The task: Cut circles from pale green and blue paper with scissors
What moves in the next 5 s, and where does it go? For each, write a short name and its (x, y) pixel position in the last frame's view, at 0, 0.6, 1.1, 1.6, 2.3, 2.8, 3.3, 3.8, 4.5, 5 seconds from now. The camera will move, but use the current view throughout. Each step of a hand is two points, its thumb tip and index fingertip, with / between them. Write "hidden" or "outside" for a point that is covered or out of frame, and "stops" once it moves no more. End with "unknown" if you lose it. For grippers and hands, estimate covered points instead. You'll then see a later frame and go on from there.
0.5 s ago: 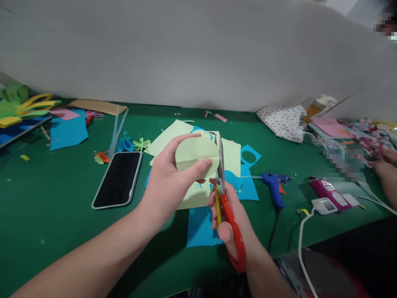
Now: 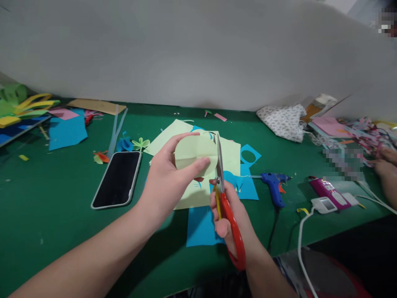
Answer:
pale green paper circle: (196, 156) (195, 154) (193, 150) (189, 148) (193, 155) (193, 151) (191, 148) (187, 147) (194, 153) (192, 152)
left hand: (210, 156)/(200, 138) (207, 155)/(197, 139) (205, 153)/(195, 136) (205, 149)/(192, 133) (207, 155)/(198, 138) (208, 152)/(197, 137) (206, 150)/(194, 135) (203, 147)/(191, 133) (208, 155)/(201, 146) (205, 157)/(200, 149)
right hand: (217, 189)/(207, 181) (216, 216)/(208, 183) (215, 197)/(208, 182) (208, 218)/(206, 184) (219, 224)/(208, 182) (217, 216)/(209, 184) (218, 194)/(210, 185) (210, 206)/(206, 184) (225, 228)/(212, 179) (223, 233)/(206, 181)

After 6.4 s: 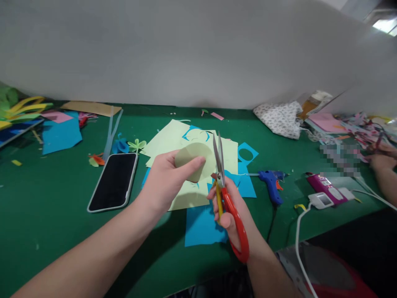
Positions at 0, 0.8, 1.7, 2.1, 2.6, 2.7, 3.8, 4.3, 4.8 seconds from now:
scissors with red and yellow handles: (223, 193) (216, 198) (215, 200) (213, 200) (217, 198) (231, 190) (253, 185) (257, 184) (257, 184)
pale green paper circle: (195, 162) (189, 160) (186, 156) (184, 156) (186, 157) (196, 168) (215, 193) (216, 189) (211, 177)
left hand: (205, 158)/(202, 161) (201, 155)/(199, 156) (199, 151)/(197, 152) (198, 150)/(196, 150) (200, 153)/(197, 156) (210, 166)/(204, 170) (228, 185)/(221, 158) (221, 178)/(223, 174) (220, 177)/(216, 158)
right hand: (230, 223)/(211, 176) (219, 228)/(204, 180) (215, 232)/(201, 183) (215, 232)/(202, 183) (208, 217)/(207, 184) (215, 192)/(220, 176) (228, 185)/(233, 172) (229, 183)/(237, 172) (230, 182)/(237, 171)

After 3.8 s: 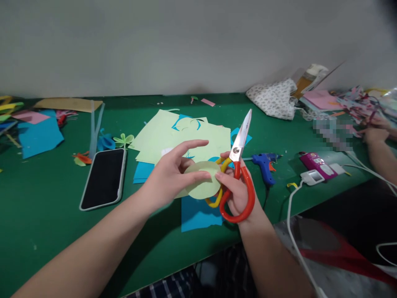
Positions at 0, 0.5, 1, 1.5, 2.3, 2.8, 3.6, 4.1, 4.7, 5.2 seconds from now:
scissors with red and yellow handles: (235, 167) (239, 166) (239, 166) (189, 193) stops
pale green paper circle: (202, 180) (203, 176) (198, 165) (186, 152) (193, 161) (193, 162) (199, 163) (199, 166) (202, 165) (203, 165)
blue paper circle: (216, 165) (216, 165) (216, 165) (216, 165) (218, 169) (204, 153) (212, 160) (209, 163) (204, 164) (204, 166)
left hand: (214, 171)/(207, 144) (207, 164)/(210, 160) (207, 164)/(202, 144) (190, 147)/(177, 123) (198, 157)/(194, 156) (201, 153)/(200, 157) (206, 158)/(200, 158) (208, 160)/(197, 148) (205, 160)/(200, 158) (209, 166)/(201, 152)
right hand: (215, 170)/(221, 157) (216, 169)/(224, 157) (217, 167)/(225, 157) (185, 201)/(181, 185) (221, 163)/(217, 149) (208, 169)/(196, 173) (213, 160)/(217, 152) (205, 165)/(212, 148) (211, 162)/(212, 155) (213, 160)/(213, 157)

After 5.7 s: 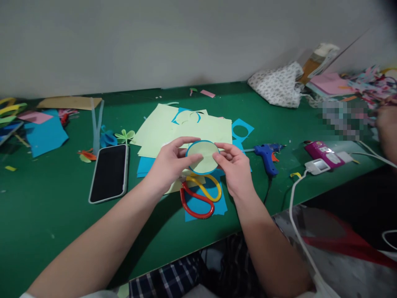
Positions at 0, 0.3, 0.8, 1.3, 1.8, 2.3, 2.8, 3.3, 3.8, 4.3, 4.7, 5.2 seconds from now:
scissors with red and yellow handles: (190, 188) (190, 188) (190, 188) (190, 188) (190, 188) (185, 187) (175, 188) (175, 190) (217, 170) (204, 181) (202, 183) (198, 183)
pale green paper circle: (203, 157) (201, 156) (202, 155) (209, 153) (204, 160) (168, 137) (152, 131) (150, 133) (160, 147) (154, 142) (153, 142) (151, 143)
blue paper circle: (203, 157) (201, 155) (201, 153) (196, 152) (197, 167) (172, 151) stops
left hand: (205, 155)/(200, 141) (202, 151)/(196, 138) (202, 151)/(197, 138) (200, 148)/(193, 140) (206, 151)/(204, 148) (176, 131)/(165, 115) (159, 123)/(141, 101) (156, 124)/(144, 103) (174, 143)/(134, 80) (171, 139)/(128, 73) (169, 137)/(128, 76) (169, 138)/(131, 76)
right hand: (212, 153)/(215, 145) (211, 153)/(215, 143) (212, 154)/(221, 150) (215, 150)/(220, 144) (213, 155)/(219, 139) (200, 201)/(200, 184) (195, 199)/(187, 176) (194, 204)/(183, 179) (231, 232)/(217, 147) (182, 258)/(199, 156) (189, 259)/(197, 160) (210, 245)/(198, 162)

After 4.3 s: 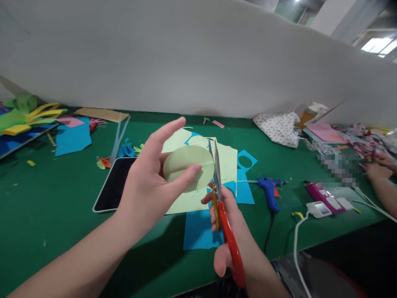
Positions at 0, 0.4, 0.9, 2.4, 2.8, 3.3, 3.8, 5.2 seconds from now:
pale green paper circle: (189, 168) (188, 168) (186, 168) (185, 171) (185, 169) (184, 165) stops
left hand: (202, 167)/(184, 120) (200, 165)/(183, 121) (200, 166)/(185, 121) (201, 171)/(194, 132) (200, 169)/(193, 130) (199, 165)/(188, 128) (195, 162)/(185, 126) (197, 167)/(191, 131)
right hand: (190, 286)/(211, 181) (201, 285)/(209, 184) (226, 270)/(210, 187) unknown

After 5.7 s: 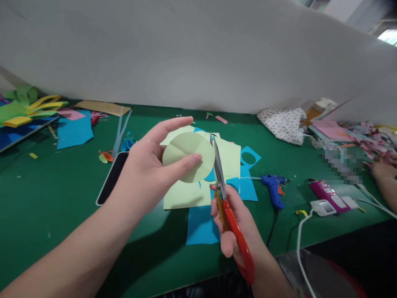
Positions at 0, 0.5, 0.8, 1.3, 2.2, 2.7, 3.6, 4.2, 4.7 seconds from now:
scissors with red and yellow handles: (225, 204) (224, 203) (224, 203) (225, 203) (245, 194) (229, 199) (224, 203) (226, 202) (221, 204)
pale green paper circle: (189, 157) (187, 156) (190, 160) (190, 161) (212, 191) (199, 167) (198, 165) (195, 164) (192, 159)
left hand: (200, 158)/(193, 121) (198, 157)/(193, 120) (204, 160)/(197, 125) (201, 161)/(198, 126) (224, 189)/(226, 164) (208, 163)/(203, 137) (206, 162)/(200, 139) (206, 160)/(201, 139) (203, 155)/(190, 129)

